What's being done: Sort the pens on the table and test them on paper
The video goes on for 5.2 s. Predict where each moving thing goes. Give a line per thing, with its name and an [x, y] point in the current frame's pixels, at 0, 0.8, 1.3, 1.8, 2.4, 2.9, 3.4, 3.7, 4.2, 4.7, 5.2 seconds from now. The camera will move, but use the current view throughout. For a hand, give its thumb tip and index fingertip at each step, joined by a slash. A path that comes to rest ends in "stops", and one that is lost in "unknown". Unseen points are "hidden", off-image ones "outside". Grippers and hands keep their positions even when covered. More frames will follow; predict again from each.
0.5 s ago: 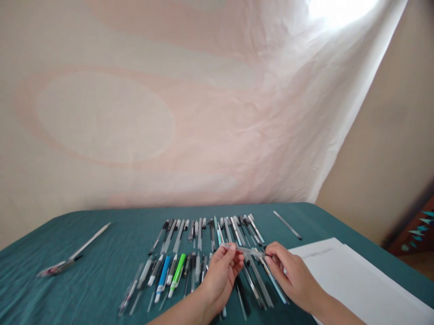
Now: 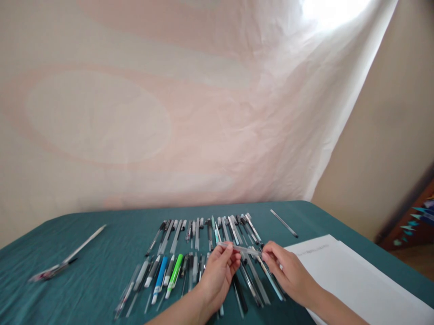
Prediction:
clear pen with black end: [250, 251] [252, 252] [253, 252] [255, 252] [272, 281] [309, 237] [308, 246] stops
left hand: [233, 245]/[232, 246] [235, 245]/[235, 246] [235, 244]/[236, 245] [237, 244]/[237, 243] [255, 260]/[261, 263] [265, 296]/[270, 294] [267, 301]/[265, 304] [267, 301]/[264, 304] [268, 304]/[265, 307] [268, 304]/[268, 307] [269, 304]/[269, 308]
right hand: [265, 256]/[266, 264] [265, 257]/[268, 269] [266, 254]/[271, 274] [267, 255]/[272, 277] [260, 280]/[246, 262] [297, 234]/[291, 237] [294, 248]/[298, 255] stops

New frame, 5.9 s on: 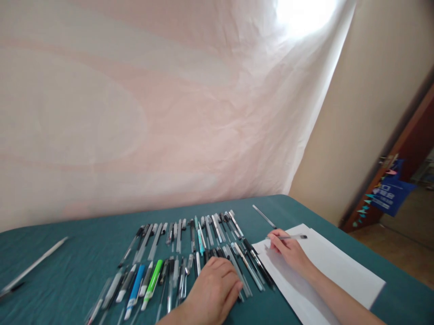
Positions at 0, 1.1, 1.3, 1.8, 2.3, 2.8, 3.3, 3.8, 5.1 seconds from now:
clear pen with black end: [286, 237] [254, 213] [243, 231] [244, 273] [270, 260] [293, 257] [292, 259] [290, 264] [292, 255]
clear pen cap: hidden [238, 214] [228, 229] [222, 252] [217, 246] [222, 249] stops
left hand: [239, 284]/[242, 291] [239, 290]/[241, 286] [230, 268]/[232, 250] [220, 248]/[222, 254] [213, 241]/[218, 248] [217, 243]/[222, 250] [219, 244]/[224, 251] stops
right hand: [272, 237]/[271, 242] [235, 212]/[235, 209] [232, 232]/[230, 227] [229, 260]/[224, 253] [249, 242]/[239, 235] [280, 251]/[278, 252] [279, 254]/[277, 256] [278, 261]/[272, 262] [280, 253]/[276, 251]

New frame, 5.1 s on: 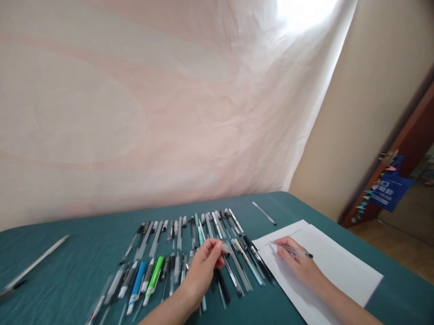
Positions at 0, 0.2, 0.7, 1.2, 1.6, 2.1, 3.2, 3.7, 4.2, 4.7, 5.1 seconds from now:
clear pen with black end: [292, 250] [291, 248] [291, 258] [296, 252] [249, 252] [244, 249] [241, 265] [218, 232] [233, 228] [262, 214] [264, 215]
clear pen cap: [225, 247] [225, 247] [225, 247] [224, 247] [212, 238] [218, 244] [210, 250] [197, 232] [218, 220] [252, 203] [254, 205]
left hand: [221, 243]/[225, 249] [221, 243]/[225, 250] [222, 244]/[226, 250] [219, 242]/[225, 250] [208, 233]/[211, 240] [211, 236]/[215, 246] [214, 246]/[219, 257] [197, 230]/[203, 239] [206, 235]/[208, 232] [227, 267]/[232, 268] [229, 273]/[234, 271]
right hand: [280, 249]/[276, 247] [279, 248]/[276, 248] [278, 250]/[280, 257] [282, 243]/[281, 250] [237, 251]/[230, 248] [237, 246]/[229, 244] [233, 257]/[218, 255] [240, 234]/[235, 233] [246, 232]/[245, 236] [270, 221]/[272, 227] [270, 221]/[274, 228]

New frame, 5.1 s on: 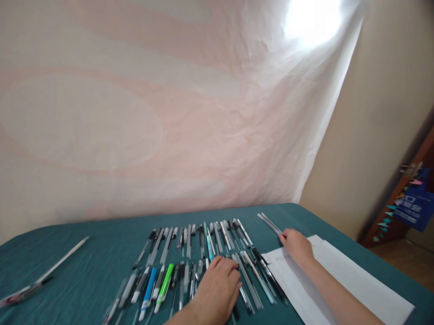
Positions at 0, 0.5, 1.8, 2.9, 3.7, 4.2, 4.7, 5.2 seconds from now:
white pen with light blue end: [245, 233] [245, 233] [252, 225] [214, 258] [221, 259] [227, 254] [229, 253] [225, 251]
thin pen refill: hidden hidden hidden [246, 235] [253, 221] [239, 217] [238, 220] hidden
left hand: [241, 284]/[245, 283] [239, 282]/[244, 282] [238, 278]/[242, 277] [220, 241]/[224, 253] [224, 244]/[234, 250] [229, 250]/[238, 255] [231, 252]/[239, 256] [228, 250]/[236, 253]
right hand: [281, 234]/[285, 241] [280, 234]/[285, 239] [250, 227]/[251, 225] [245, 230]/[248, 234] [251, 226]/[252, 230] [239, 219]/[236, 220] [235, 224]/[233, 225] [247, 223]/[242, 218]

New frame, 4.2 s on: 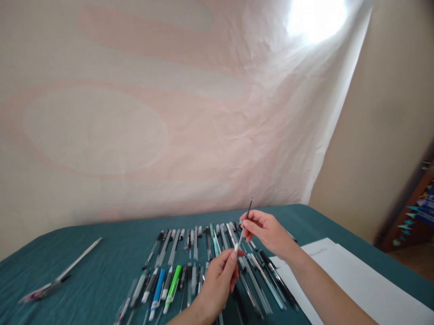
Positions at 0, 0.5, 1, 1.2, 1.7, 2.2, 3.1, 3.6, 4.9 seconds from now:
small pen tip cone: hidden hidden hidden hidden hidden hidden [240, 238] [241, 244] [243, 252]
left hand: [236, 253]/[245, 258] [238, 254]/[246, 259] [234, 252]/[243, 255] [234, 253]/[244, 256] [234, 254]/[244, 257] [235, 254]/[244, 257] [238, 257]/[245, 259] [239, 259]/[247, 259] [240, 260]/[246, 267]
right hand: [245, 221]/[242, 222] [241, 226]/[239, 227] [253, 225]/[248, 220] [254, 233]/[243, 220] [251, 232]/[242, 229] [250, 231]/[244, 232] [247, 235]/[243, 236] [246, 243]/[243, 245] [240, 245]/[239, 251]

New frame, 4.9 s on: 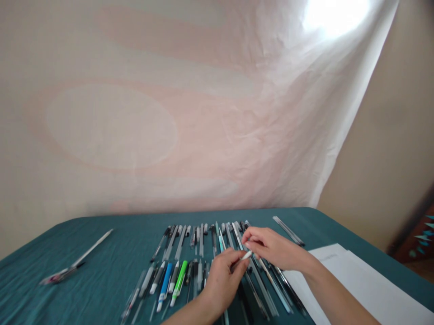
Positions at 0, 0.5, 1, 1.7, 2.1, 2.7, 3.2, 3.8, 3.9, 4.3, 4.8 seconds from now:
white pen with light blue end: [243, 258] [243, 257] [241, 258] [242, 257] [242, 257] [243, 257] [240, 262] [281, 252] [291, 250] [316, 259] [320, 263]
small pen tip cone: [251, 251] [249, 249] [248, 249] [250, 249] [249, 251] [249, 252] hidden hidden hidden [289, 253] [293, 257]
left hand: [248, 259]/[253, 266] [247, 257]/[253, 263] [246, 256]/[253, 258] [247, 257]/[252, 265] [246, 257]/[253, 262] [246, 258]/[251, 271] [245, 264]/[246, 271] [253, 278]/[258, 285] [261, 294]/[264, 298] [272, 319]/[268, 310] outside/[272, 315]
right hand: [248, 244]/[246, 249] [252, 251]/[250, 253] [249, 253]/[249, 249] [251, 256]/[248, 246] [249, 247]/[256, 256] [252, 253]/[253, 257] [249, 257]/[249, 262] [286, 255]/[283, 256] [291, 260]/[290, 262] [296, 255]/[293, 255] [299, 258]/[296, 260]

